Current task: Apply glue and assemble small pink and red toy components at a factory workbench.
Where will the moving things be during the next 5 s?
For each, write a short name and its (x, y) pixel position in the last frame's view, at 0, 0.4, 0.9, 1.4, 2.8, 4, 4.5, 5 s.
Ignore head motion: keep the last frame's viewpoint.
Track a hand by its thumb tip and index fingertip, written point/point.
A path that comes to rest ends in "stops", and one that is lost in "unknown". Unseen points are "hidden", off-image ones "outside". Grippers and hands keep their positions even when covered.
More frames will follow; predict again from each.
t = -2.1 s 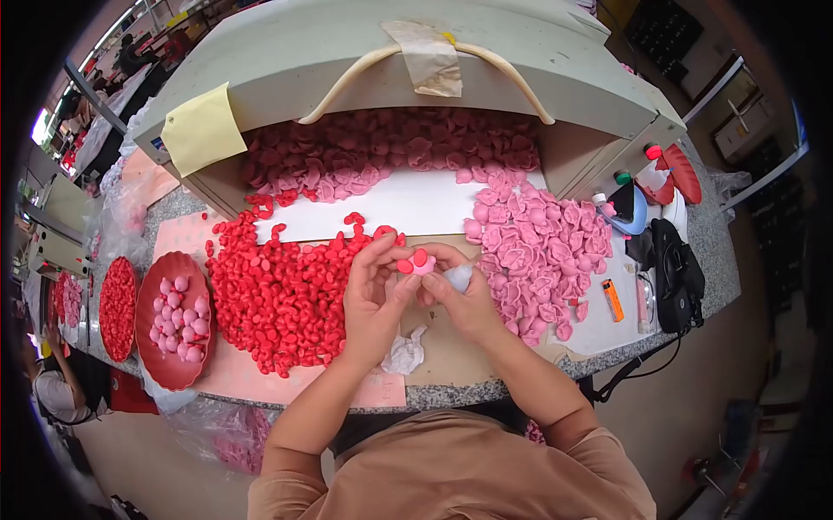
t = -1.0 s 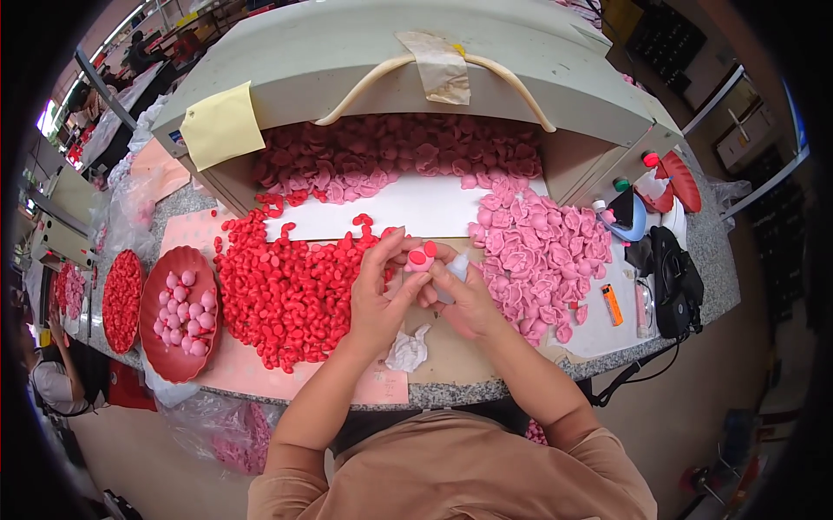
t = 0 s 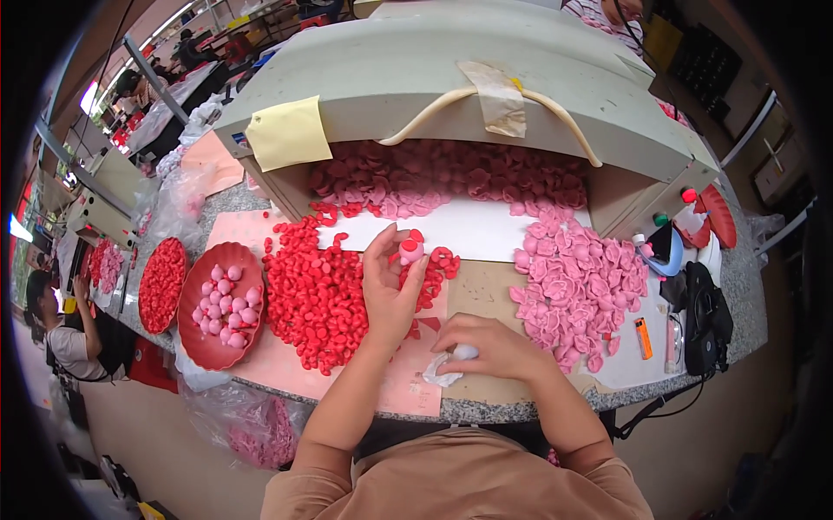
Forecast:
small translucent glue bottle: (463, 352) (453, 357) (509, 300) (502, 307) (479, 310) (498, 285) (508, 274) (494, 285)
crumpled white tissue: (440, 372) (438, 362) (479, 283) (471, 312) hidden (467, 317) stops
round pink toy with red feet: (411, 248) (407, 245) (450, 274) (302, 259) hidden hidden hidden hidden
pink toy half shell: hidden hidden hidden hidden (382, 238) hidden (445, 284) (442, 278)
red toy feet piece: hidden hidden hidden hidden hidden (466, 283) (476, 269) (461, 276)
left hand: (422, 261)/(392, 225) (418, 258)/(397, 225) (447, 286)/(452, 251) (307, 263)/(298, 246) (364, 235)/(380, 213) (454, 272)/(459, 278) (437, 267)/(455, 258) (437, 275)/(446, 259)
right hand: (446, 372)/(440, 350) (453, 367)/(441, 354) (482, 290)/(486, 277) (482, 303)/(482, 285) (467, 316)/(467, 304) (472, 280)/(470, 272) (475, 273)/(472, 255) (463, 283)/(455, 264)

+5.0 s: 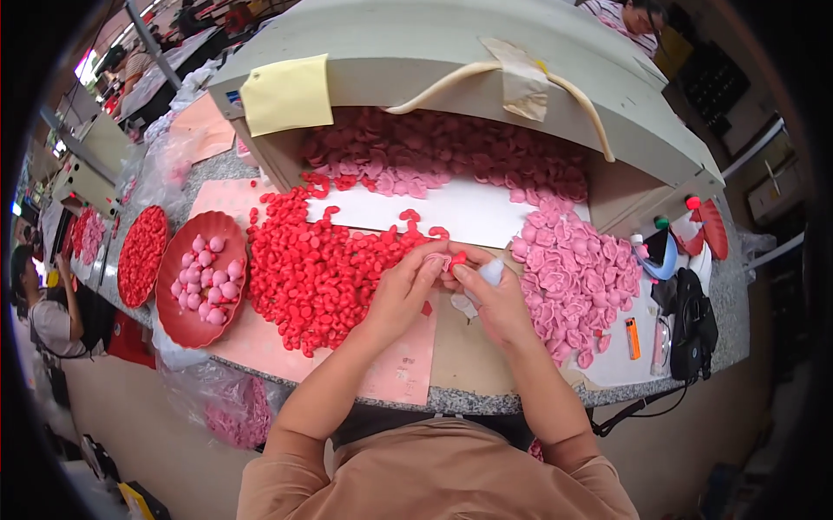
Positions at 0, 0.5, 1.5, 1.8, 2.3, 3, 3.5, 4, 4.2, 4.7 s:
small translucent glue bottle: (491, 273) (484, 274) (477, 276) (478, 278) (474, 278) (469, 286) (467, 285) (487, 284) (488, 282) (481, 290)
pink toy half shell: (437, 261) (429, 257) (428, 258) (441, 261) (439, 266) (440, 274) (438, 268) (450, 263) (454, 261) (466, 256)
red toy feet piece: (457, 261) (452, 265) (441, 267) (449, 267) (449, 270) (449, 278) (446, 272) (455, 272) (458, 271) (467, 271)
left hand: (432, 258)/(442, 243) (418, 255)/(422, 252) (427, 259)/(422, 254) (435, 267)/(432, 256) (433, 270)/(438, 258) (432, 277)/(437, 269) (430, 272)/(438, 265) (453, 273)/(459, 276) (452, 270)/(457, 274) (461, 278)/(457, 241)
right hand: (459, 269)/(451, 248) (451, 271)/(446, 252) (448, 275)/(442, 258) (450, 274)/(445, 257) (448, 277)/(437, 267) (445, 283)/(435, 275) (442, 283)/(436, 270) (469, 275)/(460, 271) (469, 273)/(462, 268) (480, 258)/(464, 251)

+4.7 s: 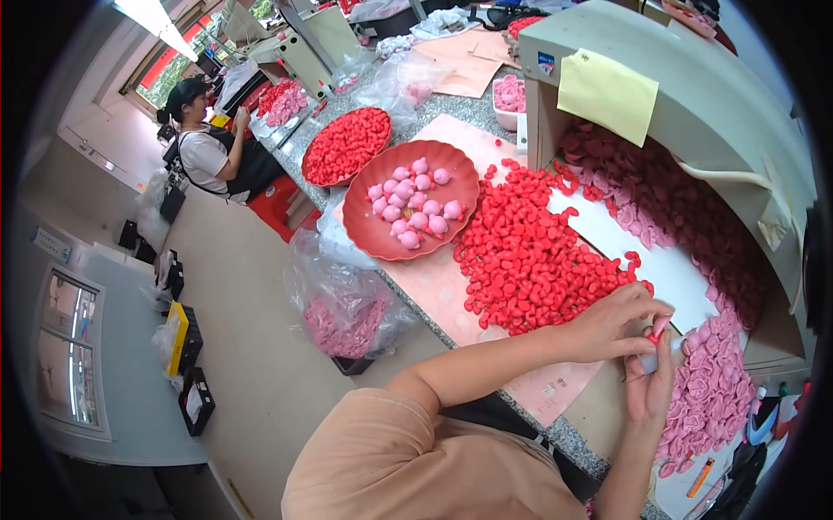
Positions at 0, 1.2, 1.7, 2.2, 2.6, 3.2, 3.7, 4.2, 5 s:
small translucent glue bottle: (649, 360) (687, 350) (697, 360) (686, 357) stops
pink toy half shell: (660, 325) (639, 296) (636, 326) (634, 328) (634, 328) (632, 330) (633, 328) (636, 328) (646, 320)
red toy feet piece: (653, 338) (627, 299) (630, 317) (630, 317) (629, 317) (629, 318) (630, 317) (630, 318) (638, 327)
left hand: (650, 342)/(664, 308) (624, 289)/(639, 287) (630, 303)/(643, 315) (629, 305)/(642, 317) (630, 305)/(642, 317) (629, 306)/(641, 320) (628, 306)/(641, 320) (630, 307)/(642, 319) (637, 321)/(650, 302)
right hand: (666, 333)/(657, 318) (696, 350)/(687, 346) (700, 353)/(697, 356) (679, 348)/(684, 352) stops

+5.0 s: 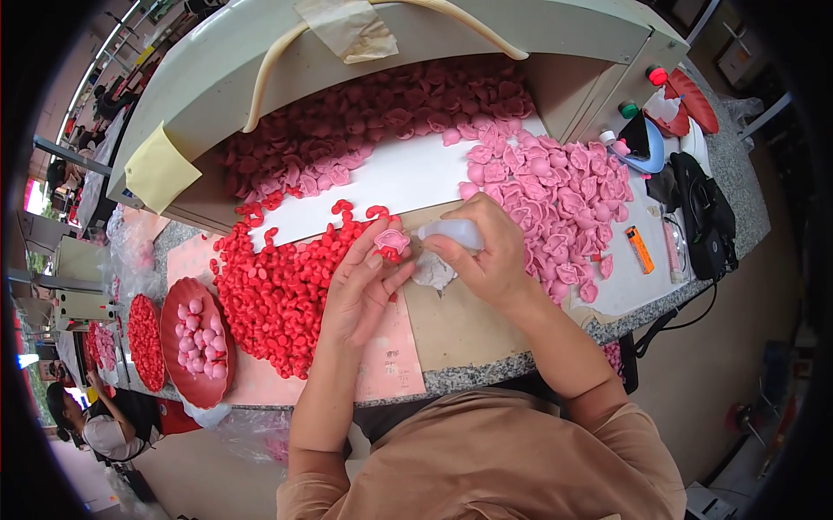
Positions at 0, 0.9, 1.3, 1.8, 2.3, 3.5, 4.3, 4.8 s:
small translucent glue bottle: (453, 234) (456, 231) (454, 232) (451, 236) (445, 244) (451, 230) (488, 215) (420, 307)
pink toy half shell: (392, 240) (384, 236) (383, 238) (383, 237) (380, 235) (389, 237) (326, 235) (303, 236)
red toy feet piece: (391, 253) (390, 248) (389, 249) (390, 248) (387, 246) (386, 250) (313, 244) (293, 247)
left hand: (379, 255)/(383, 221) (380, 258)/(375, 220) (380, 259)/(376, 220) (381, 259)/(375, 220) (379, 256)/(373, 218) (368, 251)/(381, 222) (293, 245)/(326, 216) (278, 247)/(304, 226)
right hand: (425, 245)/(447, 230) (433, 240)/(451, 219) (432, 240)/(450, 220) (427, 245)/(447, 224) (422, 255)/(441, 232) (434, 235)/(447, 227) (479, 227)/(486, 208) (411, 332)/(404, 312)

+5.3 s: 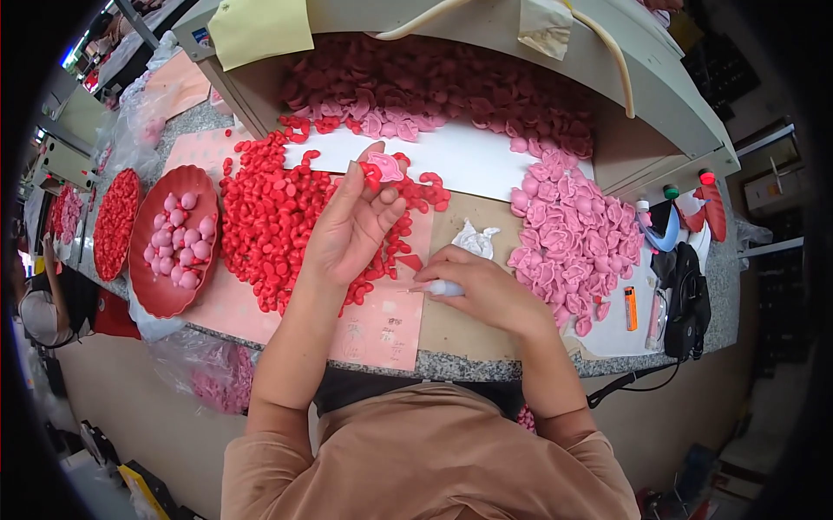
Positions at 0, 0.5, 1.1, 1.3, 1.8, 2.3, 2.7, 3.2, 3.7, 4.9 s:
small translucent glue bottle: (444, 287) (496, 258) (499, 253) (499, 253) (502, 251) (495, 254) (482, 257) (486, 256) (495, 250) (490, 258)
pink toy half shell: (385, 166) (417, 189) (452, 228) (453, 227) (455, 230) (462, 243) (454, 242) (444, 240) (445, 240) (444, 247)
red toy feet piece: (370, 174) (403, 196) (441, 230) (442, 232) (444, 234) (445, 241) (437, 240) hidden hidden hidden
pink toy half shell: (432, 278) (453, 248) (462, 229) (461, 229) (461, 234) (468, 240) (460, 239) (450, 238) (450, 239) (449, 246)
left hand: (346, 168)/(381, 148) (389, 188)/(412, 169) (433, 220)/(451, 206) (432, 220)/(453, 206) (434, 223)/(449, 217) (441, 249)/(455, 226) (446, 257)/(451, 233) (419, 244)/(427, 228) (423, 252)/(427, 225) (419, 263)/(427, 238)
right hand: (434, 296)/(428, 280) (460, 266)/(454, 239) (463, 250)/(466, 216) (462, 250)/(465, 216) (463, 252)/(464, 218) (455, 259)/(457, 229) (451, 257)/(459, 221) (453, 257)/(451, 222) (461, 251)/(464, 226) (453, 261)/(452, 234)

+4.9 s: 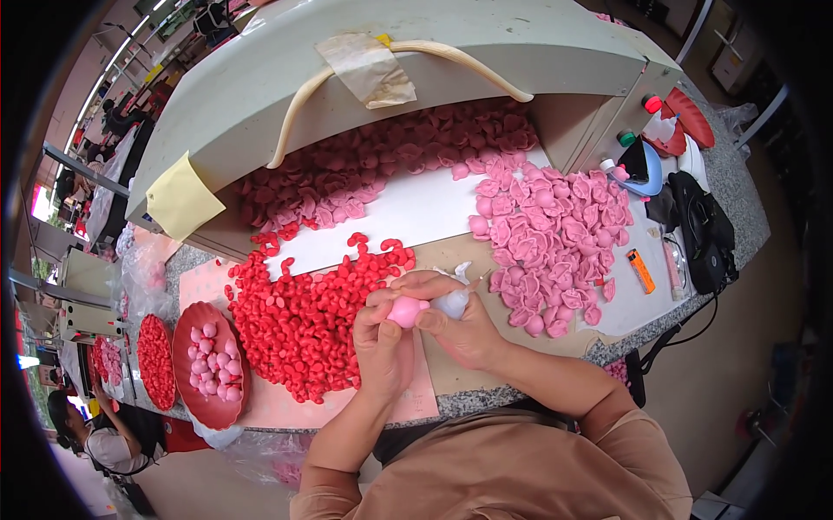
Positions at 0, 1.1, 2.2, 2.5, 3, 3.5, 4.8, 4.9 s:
small translucent glue bottle: (450, 304) (448, 298) (472, 271) (453, 280) (451, 291) (452, 299) (458, 265) (458, 265)
pink toy half shell: (405, 312) (405, 300) (430, 279) (403, 273) (412, 283) (415, 289) (409, 280) (410, 281)
pink toy half shell: (409, 309) (409, 295) (430, 275) (400, 268) (412, 286) (415, 292) hidden hidden
left hand: (387, 335)/(387, 310) (408, 311)/(395, 287) (427, 292)/(423, 266) (396, 287)/(397, 258) (402, 293)/(406, 267) (404, 300)/(408, 276) (401, 287)/(405, 260) (402, 288)/(406, 261)
right hand: (417, 320)/(409, 297) (414, 315)/(410, 284) (445, 268)/(439, 252) (419, 292)/(421, 257) (419, 298)/(419, 267) (419, 305)/(423, 275) (429, 281)/(419, 268) (429, 282)/(419, 270)

